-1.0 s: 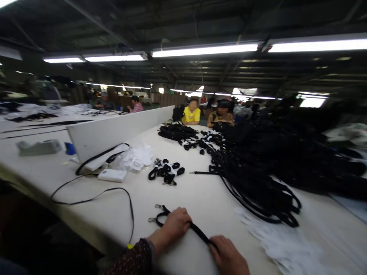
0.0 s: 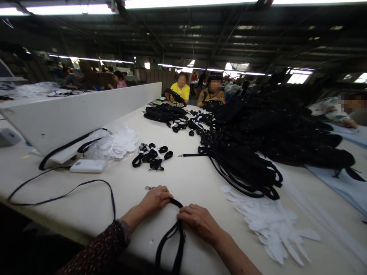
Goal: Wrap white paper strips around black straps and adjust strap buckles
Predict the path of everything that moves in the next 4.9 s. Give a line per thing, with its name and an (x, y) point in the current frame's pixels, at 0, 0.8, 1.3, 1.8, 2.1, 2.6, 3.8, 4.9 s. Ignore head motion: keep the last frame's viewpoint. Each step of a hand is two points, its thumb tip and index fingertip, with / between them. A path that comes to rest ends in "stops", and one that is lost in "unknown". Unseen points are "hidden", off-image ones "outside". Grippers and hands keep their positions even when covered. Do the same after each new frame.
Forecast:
black strap with metal clasps and buckle: (179, 222) (165, 212) (166, 210) (160, 210) (154, 210) (159, 212) (179, 217) (179, 212)
left hand: (170, 199)/(174, 200) (159, 199)/(165, 202) (158, 218)/(164, 201) (156, 209)/(161, 202) (146, 208)/(150, 192) (155, 212)/(159, 208) (171, 219)/(172, 216) (176, 215)/(176, 211)
right hand: (183, 218)/(179, 218) (178, 213)/(178, 214) (179, 211)/(176, 206) (164, 213)/(162, 206) (164, 211)/(161, 204) (164, 214)/(162, 208) (207, 231)/(203, 223) (258, 198)/(251, 196)

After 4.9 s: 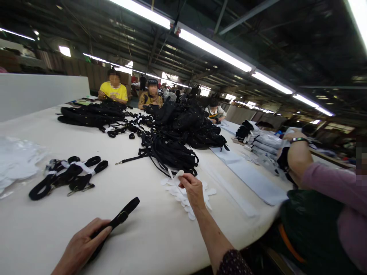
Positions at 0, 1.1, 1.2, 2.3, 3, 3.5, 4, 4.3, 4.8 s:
black strap with metal clasps and buckle: (116, 222) (110, 222) (110, 222) (115, 226) (109, 228) (113, 232) (107, 228) (109, 227) (105, 229)
white paper strip: (179, 176) (172, 203) (175, 201) (129, 234) (113, 237) (112, 243) (102, 238) (106, 231) (105, 226)
white paper strip: (171, 175) (133, 180) stops
left hand: (112, 227)/(113, 223) (108, 225)/(112, 220) (108, 225)/(111, 220) (110, 229)/(115, 218) (98, 235)/(106, 227) (101, 240)/(109, 233) (96, 239)/(106, 226) (97, 237)/(104, 223) (97, 239)/(103, 223)
right hand: (179, 176)/(176, 177) (170, 199)/(170, 199) (176, 195)/(175, 195) (122, 227)/(119, 225) (116, 244)/(112, 243) (124, 253)/(103, 248) (108, 236)/(103, 230) (107, 231)/(109, 222) (105, 227)/(105, 218)

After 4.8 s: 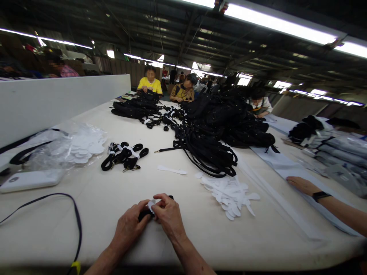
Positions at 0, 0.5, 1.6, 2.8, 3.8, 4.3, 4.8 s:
black strap with metal clasps and buckle: (153, 208) (153, 209) (148, 214) (157, 206) (152, 233) (157, 226) (161, 221)
white paper strip: (153, 205) (153, 207) (152, 211) (159, 209) (160, 231) (160, 223) (160, 216)
left hand: (146, 214)/(150, 202) (146, 215)/(150, 201) (147, 216)/(152, 204) (153, 211)/(158, 201) (146, 230)/(157, 221) unknown
right hand: (154, 206)/(153, 199) (156, 210)/(156, 199) (154, 209)/(150, 207) (167, 218)/(164, 220) (178, 236)/(172, 240) (165, 221)/(160, 225) (180, 212)/(176, 212)

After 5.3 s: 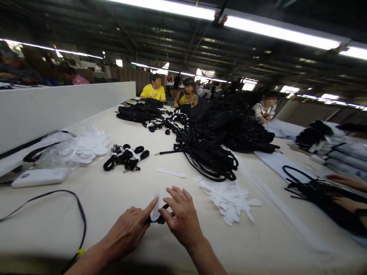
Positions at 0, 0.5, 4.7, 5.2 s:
black strap with metal clasps and buckle: (159, 215) (161, 212) (120, 159) (120, 159)
white paper strip: (155, 209) (151, 223) (119, 149) (119, 149)
left hand: (147, 222)/(155, 198) (143, 225)/(154, 211) (167, 183)/(170, 177) (167, 182)/(170, 178)
right hand: (162, 210)/(162, 203) (156, 224)/(151, 226) unknown

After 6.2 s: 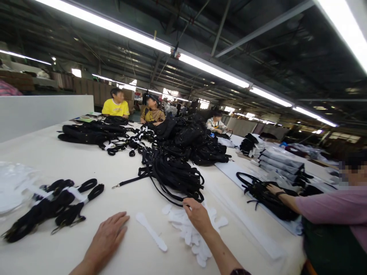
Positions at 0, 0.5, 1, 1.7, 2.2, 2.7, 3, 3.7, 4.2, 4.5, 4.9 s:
black strap with metal clasps and buckle: hidden (177, 198) (176, 199) (173, 202) (164, 205) (170, 207) (158, 199) (157, 183) (179, 145) (160, 187) (84, 267)
left hand: (124, 227)/(130, 216) (124, 227)/(129, 217) (124, 227)/(129, 217) (124, 227)/(129, 217) (124, 227)/(129, 217) (124, 226)/(129, 217) (124, 226)/(129, 217) (124, 225)/(130, 216) (123, 226)/(129, 216) (110, 214)/(121, 210) (61, 255)/(81, 245)
right hand: (187, 204)/(183, 202) (189, 200)/(184, 201) (189, 195)/(184, 193) (185, 198)/(184, 198) (166, 198)/(164, 198) (178, 185)/(178, 188) (160, 192)/(165, 191) (153, 163)/(156, 166) (177, 124)/(178, 120) (151, 164)/(152, 155) outside

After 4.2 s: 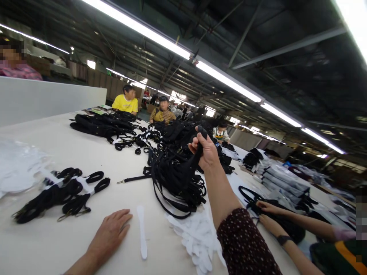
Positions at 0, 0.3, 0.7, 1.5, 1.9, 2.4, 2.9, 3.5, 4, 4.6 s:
black strap with metal clasps and buckle: (196, 153) (175, 193) (89, 261) (86, 254) (100, 236) (109, 247) (125, 260) (180, 262) (165, 274) outside
left hand: (127, 224)/(133, 215) (118, 211)/(128, 208) (72, 245)/(88, 237) (109, 206)/(112, 194) (125, 211)/(133, 201) (137, 225)/(143, 215) (126, 263)/(130, 262) outside outside outside
right hand: (199, 132)/(198, 127) (174, 170)/(172, 159) outside (149, 257)/(143, 244) (146, 260)/(138, 253) (148, 211)/(143, 207) (175, 195)/(176, 192) (274, 190)/(278, 193) (256, 231)/(260, 232) (241, 254)/(245, 255)

